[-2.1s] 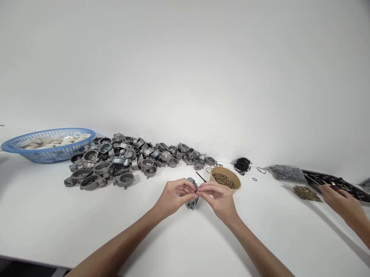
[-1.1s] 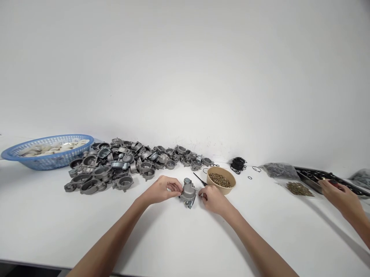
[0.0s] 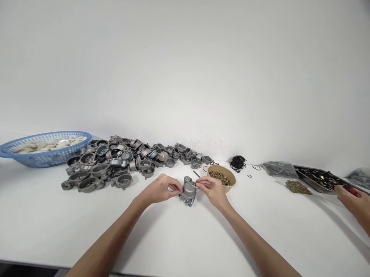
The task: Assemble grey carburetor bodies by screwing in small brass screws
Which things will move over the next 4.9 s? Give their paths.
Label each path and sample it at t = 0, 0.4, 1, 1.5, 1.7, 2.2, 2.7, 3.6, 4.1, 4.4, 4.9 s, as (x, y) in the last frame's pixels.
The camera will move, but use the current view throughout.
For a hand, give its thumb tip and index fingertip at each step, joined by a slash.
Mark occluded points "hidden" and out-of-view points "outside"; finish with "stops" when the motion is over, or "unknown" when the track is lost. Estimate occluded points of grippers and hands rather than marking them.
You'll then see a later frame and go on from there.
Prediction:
red and black screwdriver: (199, 177) (199, 177) (199, 177) (206, 183) (206, 183) (215, 174) (215, 182) stops
left hand: (180, 191)/(184, 194) (180, 192)/(182, 193) (191, 200)/(188, 185) (192, 201)/(188, 182) (192, 202)/(187, 183) (195, 200)/(190, 186) (188, 200)/(185, 183) stops
right hand: (196, 184)/(196, 182) (196, 188)/(196, 186) (202, 186)/(200, 189) (212, 191)/(211, 187) (213, 190)/(210, 186) (223, 172)/(221, 170) (226, 173)/(223, 173) stops

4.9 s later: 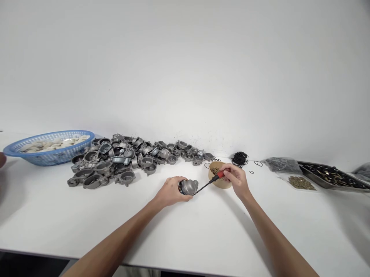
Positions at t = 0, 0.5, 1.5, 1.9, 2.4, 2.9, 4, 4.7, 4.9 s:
red and black screwdriver: (214, 178) (214, 178) (215, 178) (214, 179) (215, 182) (215, 183) (222, 174) (212, 176) (212, 176)
right hand: (224, 170)/(222, 170) (225, 170)/(222, 171) (224, 170)/(222, 170) (224, 170)/(221, 170) (220, 175)/(218, 173) (220, 177)/(219, 177) (228, 169)/(229, 173) (217, 171)/(218, 174) (217, 172)/(217, 174)

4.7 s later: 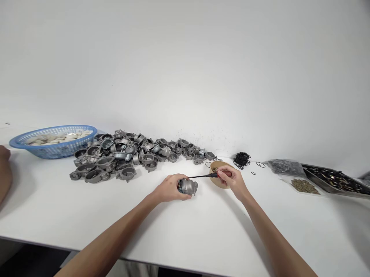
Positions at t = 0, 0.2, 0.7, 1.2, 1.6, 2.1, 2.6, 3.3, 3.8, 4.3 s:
grey carburetor with cover: (187, 186) (187, 186) (187, 187) (188, 187) (186, 185) (185, 183) (184, 182) (183, 179) (181, 179) (182, 183)
left hand: (190, 197)/(188, 180) (190, 197)/(188, 181) (190, 200)/(186, 180) (190, 201)/(186, 180) (189, 195)/(187, 181) (186, 189)/(187, 177) (184, 187)/(186, 176) (183, 186)/(185, 174) (182, 185)/(184, 173) (183, 191)/(184, 176)

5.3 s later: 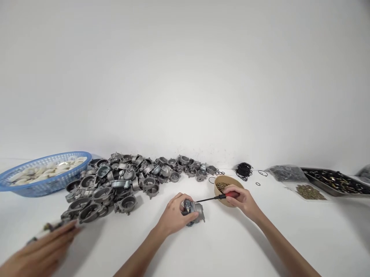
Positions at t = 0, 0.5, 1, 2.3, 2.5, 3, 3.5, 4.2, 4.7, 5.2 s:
red and black screwdriver: (220, 197) (223, 199) (226, 205) (224, 199) (225, 201) (225, 205) (223, 203) (224, 204) stops
left hand: (197, 213)/(193, 204) (195, 211)/(193, 198) (193, 213)/(193, 199) (199, 215)/(195, 207) (198, 215)/(195, 207) (199, 217)/(196, 203) (197, 216)/(195, 195) (197, 219)/(197, 196) (197, 220)/(198, 198) (197, 221)/(198, 199)
right hand: (228, 196)/(225, 194) (229, 200)/(229, 199) (231, 206)/(229, 203) (232, 193)/(229, 196) (233, 198)/(229, 197) (234, 196)/(231, 201) (232, 201)/(229, 199) (233, 202)/(231, 203) (231, 197)/(232, 207) (230, 202)/(230, 205)

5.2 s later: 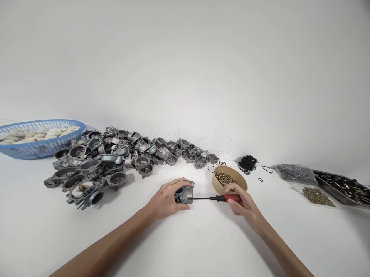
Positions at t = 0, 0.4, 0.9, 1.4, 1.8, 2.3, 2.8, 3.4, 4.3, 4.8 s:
grey carburetor with cover: (184, 194) (184, 194) (184, 193) (178, 183) (200, 208) (254, 180) (279, 187) (277, 187) (287, 195) (287, 195)
red and black screwdriver: (219, 199) (219, 200) (218, 201) (208, 195) stops
grey carburetor body with white float: (85, 195) (85, 195) (85, 195) (85, 195) (85, 195) (85, 195) (85, 195) (85, 195) (85, 197) (86, 204)
left hand: (188, 208)/(192, 186) (187, 207)/(192, 185) (184, 203)/(191, 186) (184, 192)/(183, 172) (205, 224)/(201, 186) (193, 194)/(199, 191) (195, 199)/(188, 221) (196, 204)/(188, 223) (97, 195)/(90, 184) (97, 203)/(91, 195)
right hand: (228, 195)/(227, 197) (226, 195)/(223, 199) (224, 197)/(226, 204) (214, 198)/(209, 194) (207, 225)/(207, 186) (246, 187)/(259, 170) (271, 182)/(282, 174) (268, 184)/(281, 174) (212, 199)/(207, 189) (212, 196)/(208, 195)

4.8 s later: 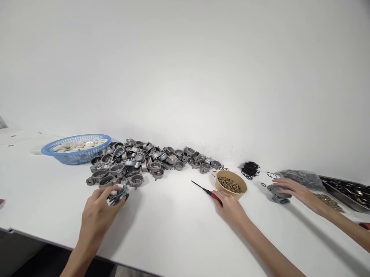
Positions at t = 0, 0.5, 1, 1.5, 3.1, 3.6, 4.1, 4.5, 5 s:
grey carburetor body with white float: (117, 196) (187, 202) (194, 196) (195, 195) (197, 197) (195, 197) (199, 198) stops
grey carburetor bowl cover: hidden hidden (205, 168) (207, 167) (202, 186) (199, 190) stops
left hand: (124, 195)/(120, 190) (187, 212)/(188, 202) (195, 211)/(198, 186) (194, 204)/(198, 187) (195, 201)/(196, 183) (195, 203)/(195, 181) (195, 198)/(197, 182) (192, 190)/(195, 181) (197, 203)/(201, 196)
right hand: (215, 196)/(211, 196) (215, 197)/(211, 194) (206, 172)/(206, 166) (204, 168)/(206, 169) (201, 173)/(205, 179) (200, 176)/(199, 183) (228, 184)/(224, 186) (229, 177)/(224, 177) (199, 199)/(196, 200)

